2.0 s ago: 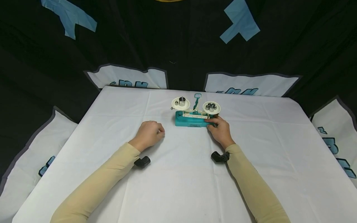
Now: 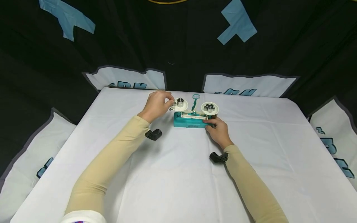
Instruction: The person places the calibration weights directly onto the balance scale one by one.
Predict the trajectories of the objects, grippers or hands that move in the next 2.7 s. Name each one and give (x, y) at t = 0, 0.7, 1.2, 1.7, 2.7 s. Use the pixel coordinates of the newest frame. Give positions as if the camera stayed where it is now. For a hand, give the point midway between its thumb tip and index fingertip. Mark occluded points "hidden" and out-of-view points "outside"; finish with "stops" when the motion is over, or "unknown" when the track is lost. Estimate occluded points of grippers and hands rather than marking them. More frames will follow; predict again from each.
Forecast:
left hand: (169, 102) (173, 105) (173, 104) (168, 99) (153, 104)

